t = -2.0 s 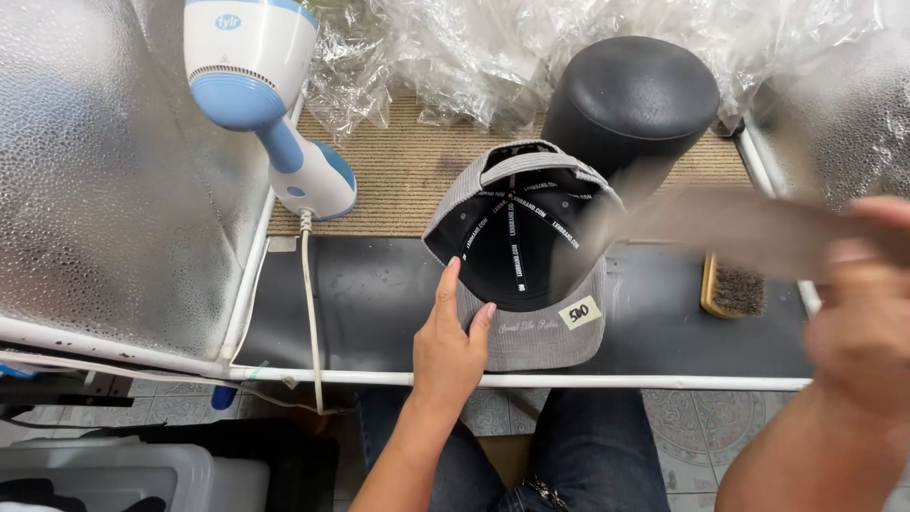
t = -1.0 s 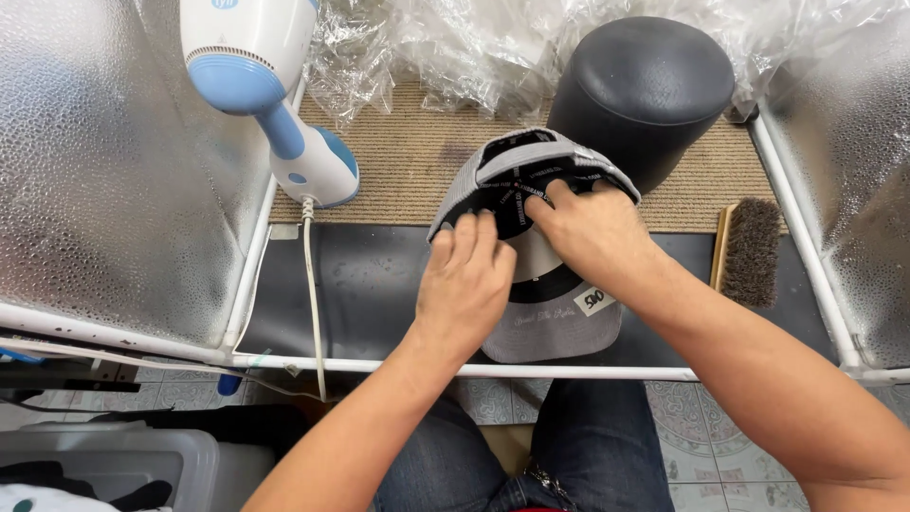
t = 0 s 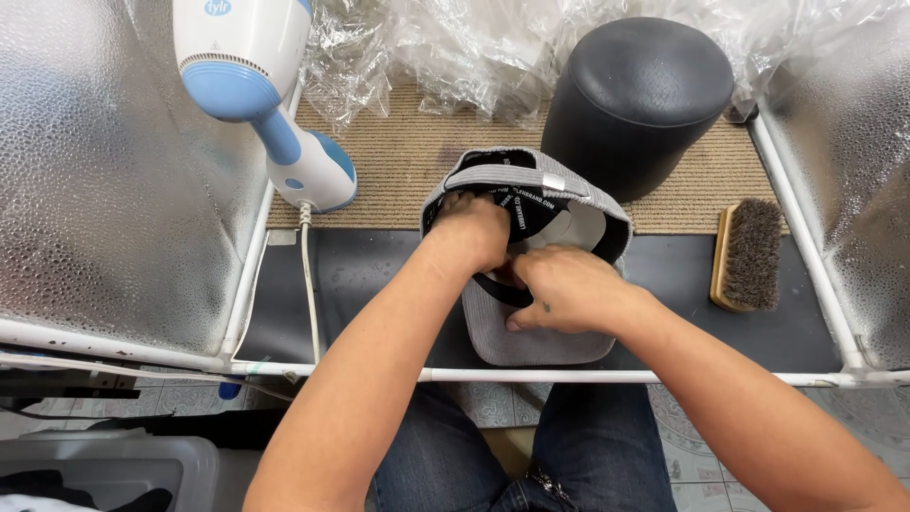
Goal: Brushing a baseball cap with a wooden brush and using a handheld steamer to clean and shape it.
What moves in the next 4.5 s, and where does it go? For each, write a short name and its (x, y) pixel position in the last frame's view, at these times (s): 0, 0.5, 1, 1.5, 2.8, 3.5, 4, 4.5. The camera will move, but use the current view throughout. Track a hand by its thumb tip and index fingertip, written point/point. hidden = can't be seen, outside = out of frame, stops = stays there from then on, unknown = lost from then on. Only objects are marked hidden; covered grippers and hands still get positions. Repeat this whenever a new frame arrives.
curved cardboard cap insert: (560, 236) (554, 236) (560, 237) (557, 237) (544, 265) (534, 267) (546, 265) (546, 262)
left hand: (508, 254)/(495, 228) (484, 245)/(483, 237) (500, 235)/(507, 234) (513, 227)/(519, 224) (520, 264)/(515, 246) (507, 298)/(501, 281) (526, 309)/(522, 298) (532, 304)/(542, 303)
right hand: (512, 330)/(531, 295) (509, 330)/(527, 296) (486, 306)/(495, 272) (492, 304)/(481, 284) (564, 303)/(579, 274) (554, 315)/(562, 251) (566, 315)/(580, 267) (566, 314)/(585, 270)

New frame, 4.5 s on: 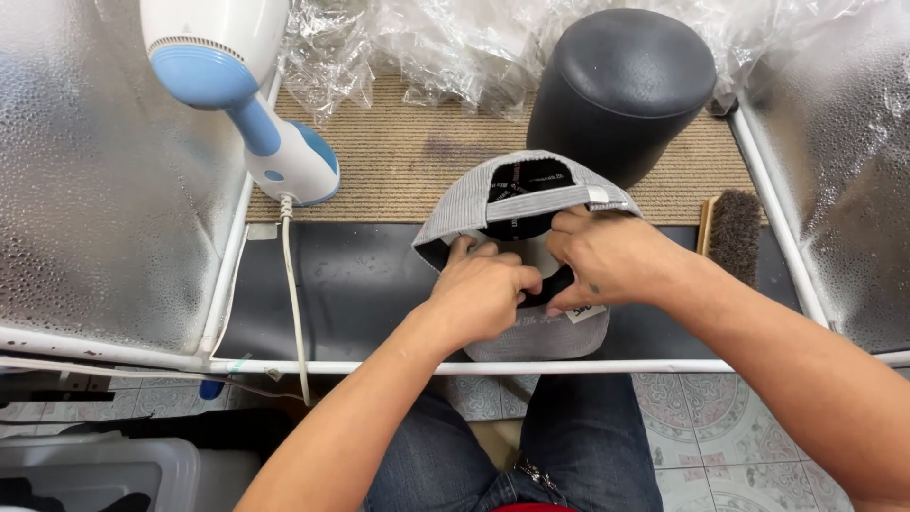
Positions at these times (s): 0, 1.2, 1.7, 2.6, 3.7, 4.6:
gray corduroy baseball cap: (528, 253) (525, 246) (530, 248) (548, 221) (639, 96) (561, 216)
curved cardboard cap insert: (533, 256) (520, 261) (499, 262) (532, 244) hidden hidden
left hand: (520, 298)/(530, 297) (509, 296)/(495, 252) (468, 264)/(445, 251) (482, 271)/(450, 248) outside (473, 128)/(470, 114)
right hand: (553, 308)/(572, 263) (529, 292)/(532, 244) (490, 246)/(499, 219) (584, 220)/(582, 152) outside (593, 106)/(589, 95)

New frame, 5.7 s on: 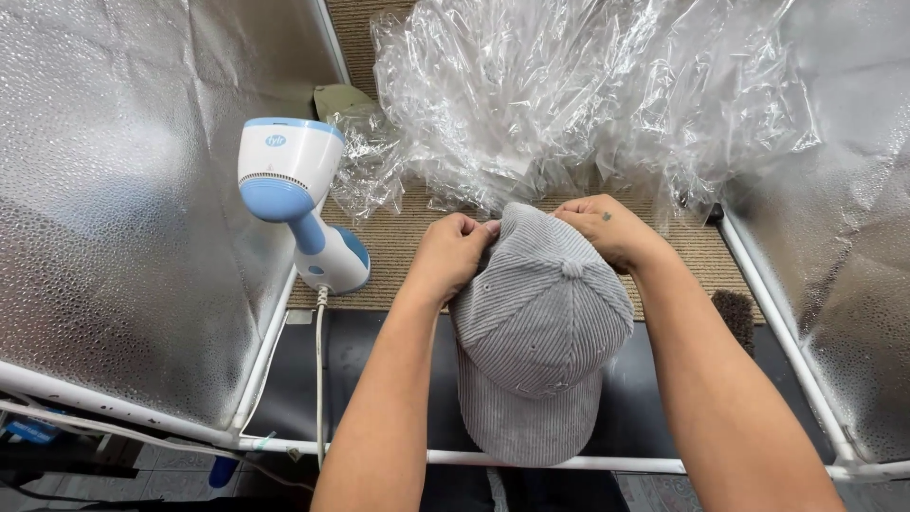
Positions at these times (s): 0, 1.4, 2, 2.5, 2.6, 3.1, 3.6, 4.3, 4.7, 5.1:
gray corduroy baseball cap: (539, 330) (534, 338) (528, 341) (531, 345) (533, 342) (533, 345) stops
wooden bristle brush: (734, 321) (734, 321) (734, 321) (734, 321) (734, 321) (734, 321) (734, 321) (735, 331) (731, 341) (689, 277)
left hand: (498, 226)/(488, 242) outside/(589, 431) (539, 443)/(567, 420) (546, 453)/(565, 424) (558, 481)/(564, 436) (485, 245)/(469, 270) (482, 235)/(469, 253) (430, 253)/(422, 261) (566, 367)/(529, 325) (579, 359)/(536, 323)
right hand: (547, 216)/(549, 239) (550, 230)/(553, 241) (546, 242)/(552, 246) (501, 201)/(497, 220) (507, 188)/(507, 206) (600, 257)/(595, 272) (568, 255)/(571, 267) (704, 305)/(748, 296) (716, 359)/(796, 325) (738, 243)/(736, 252)

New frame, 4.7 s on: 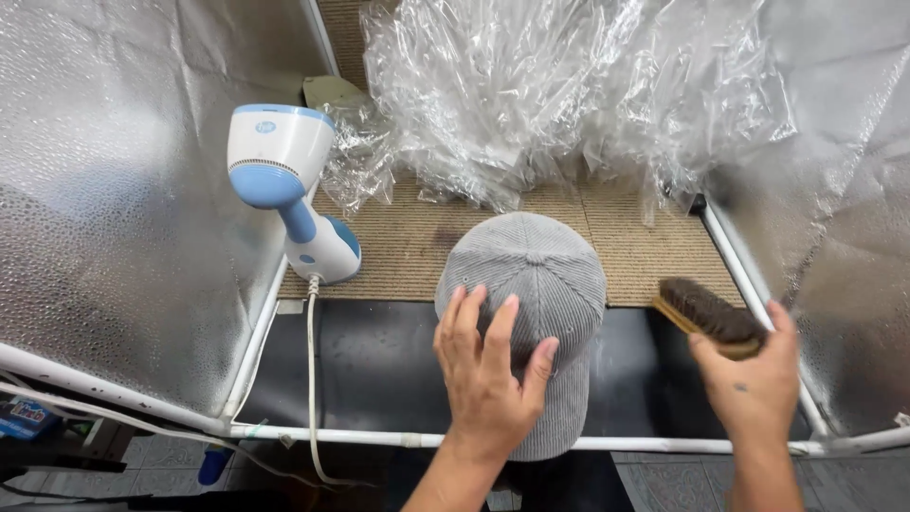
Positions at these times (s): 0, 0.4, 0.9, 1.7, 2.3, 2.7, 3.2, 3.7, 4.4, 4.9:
gray corduroy baseball cap: (522, 330) (519, 329) (516, 328) (519, 326) (521, 330) (523, 327) (524, 330) (526, 330) (525, 331) (491, 323)
wooden bristle brush: (710, 319) (652, 245) (518, 208) (560, 218) (544, 202) (544, 200) (544, 199) (577, 230) (621, 270) (694, 326)
left hand: (551, 343)/(515, 303) (564, 336)/(522, 301) (561, 333)/(518, 301) (561, 335)/(518, 302) (558, 338)/(516, 305) (559, 339)/(518, 301) (561, 342)/(519, 304) (559, 344)/(520, 307) (501, 309)/(443, 267) (469, 229)/(453, 199)
right hand: (697, 339)/(772, 305) (716, 222)/(714, 232) (538, 239)/(527, 208) (566, 219)/(572, 229) (558, 194)/(562, 203) (566, 218)/(570, 229) (554, 197)/(553, 196) (566, 223)/(574, 248) (613, 258)/(602, 268) (629, 322)/(663, 276)

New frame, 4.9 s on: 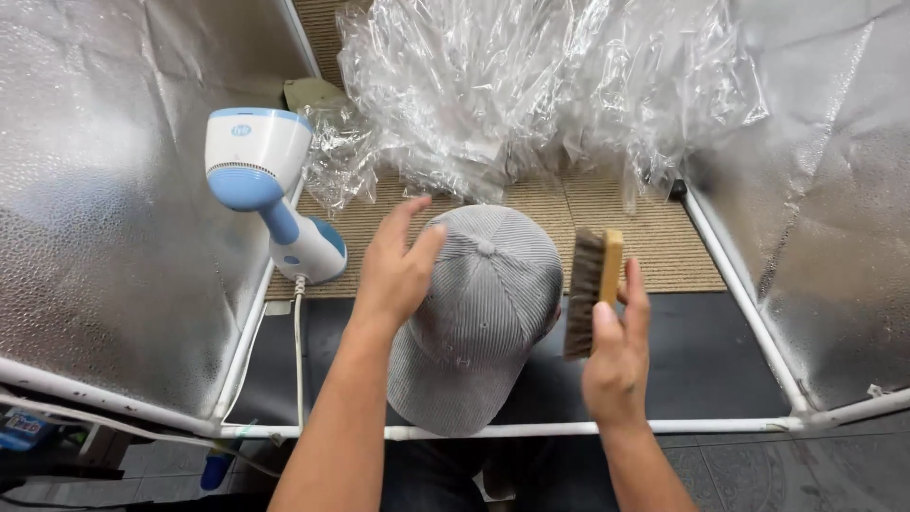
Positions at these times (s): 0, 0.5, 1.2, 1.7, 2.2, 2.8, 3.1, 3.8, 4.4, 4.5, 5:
gray corduroy baseball cap: (473, 317) (479, 319) (479, 318) (479, 319) (481, 321) (480, 322) (481, 320) (482, 323) (515, 324) stops
wooden bristle brush: (593, 292) (579, 304) (566, 330) (570, 278) (574, 302) (576, 240) (582, 277) (547, 238) (605, 272) (598, 256) (621, 249)
left hand: (446, 226)/(431, 198) (469, 220)/(460, 211) (465, 219)/(460, 213) (470, 221)/(463, 212) (469, 221)/(462, 213) (468, 221)/(461, 213) (469, 219)/(461, 211) (468, 221)/(463, 212) (432, 300)/(431, 289) (453, 312)/(433, 294) (516, 350)/(480, 285)
right hand: (604, 310)/(636, 263) (584, 329)/(608, 283) (552, 358)/(599, 318) (576, 289)/(599, 254) (578, 298)/(586, 277) (588, 221)/(590, 204) (600, 263)/(600, 245) (545, 234)/(532, 230) (627, 258)/(617, 234) (612, 237)/(603, 222) (627, 261)/(633, 247)

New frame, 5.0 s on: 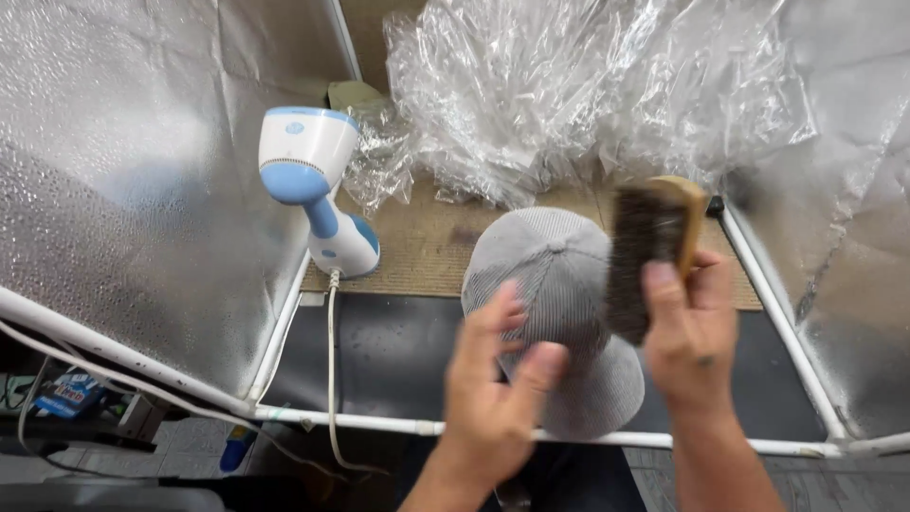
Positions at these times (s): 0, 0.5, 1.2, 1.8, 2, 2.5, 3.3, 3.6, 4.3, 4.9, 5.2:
gray corduroy baseball cap: (550, 319) (550, 319) (548, 323) (566, 320) stops
wooden bristle brush: (655, 259) (524, 280) (449, 261) (587, 315) (467, 292) (467, 299) (463, 265) (500, 231) (594, 311) (509, 336) (564, 362)
left hand: (549, 351)/(515, 286) (537, 276)/(529, 245) (465, 255)/(446, 259) (597, 354)/(572, 277) (474, 308)/(439, 275) (479, 319)/(445, 286) (476, 281)/(444, 246) (509, 246)/(489, 225) (603, 348)/(591, 288) (510, 359)/(483, 316) (560, 384)/(536, 342)
right hand: (662, 271)/(668, 258) (530, 353)/(548, 279) (572, 330)/(600, 271) (550, 181)/(557, 185) (534, 191)/(541, 208) (532, 196)/(535, 210) (544, 198)/(543, 209) (547, 205)/(539, 217) (543, 201)/(551, 235) (543, 199)/(542, 215) (541, 197)/(546, 206)

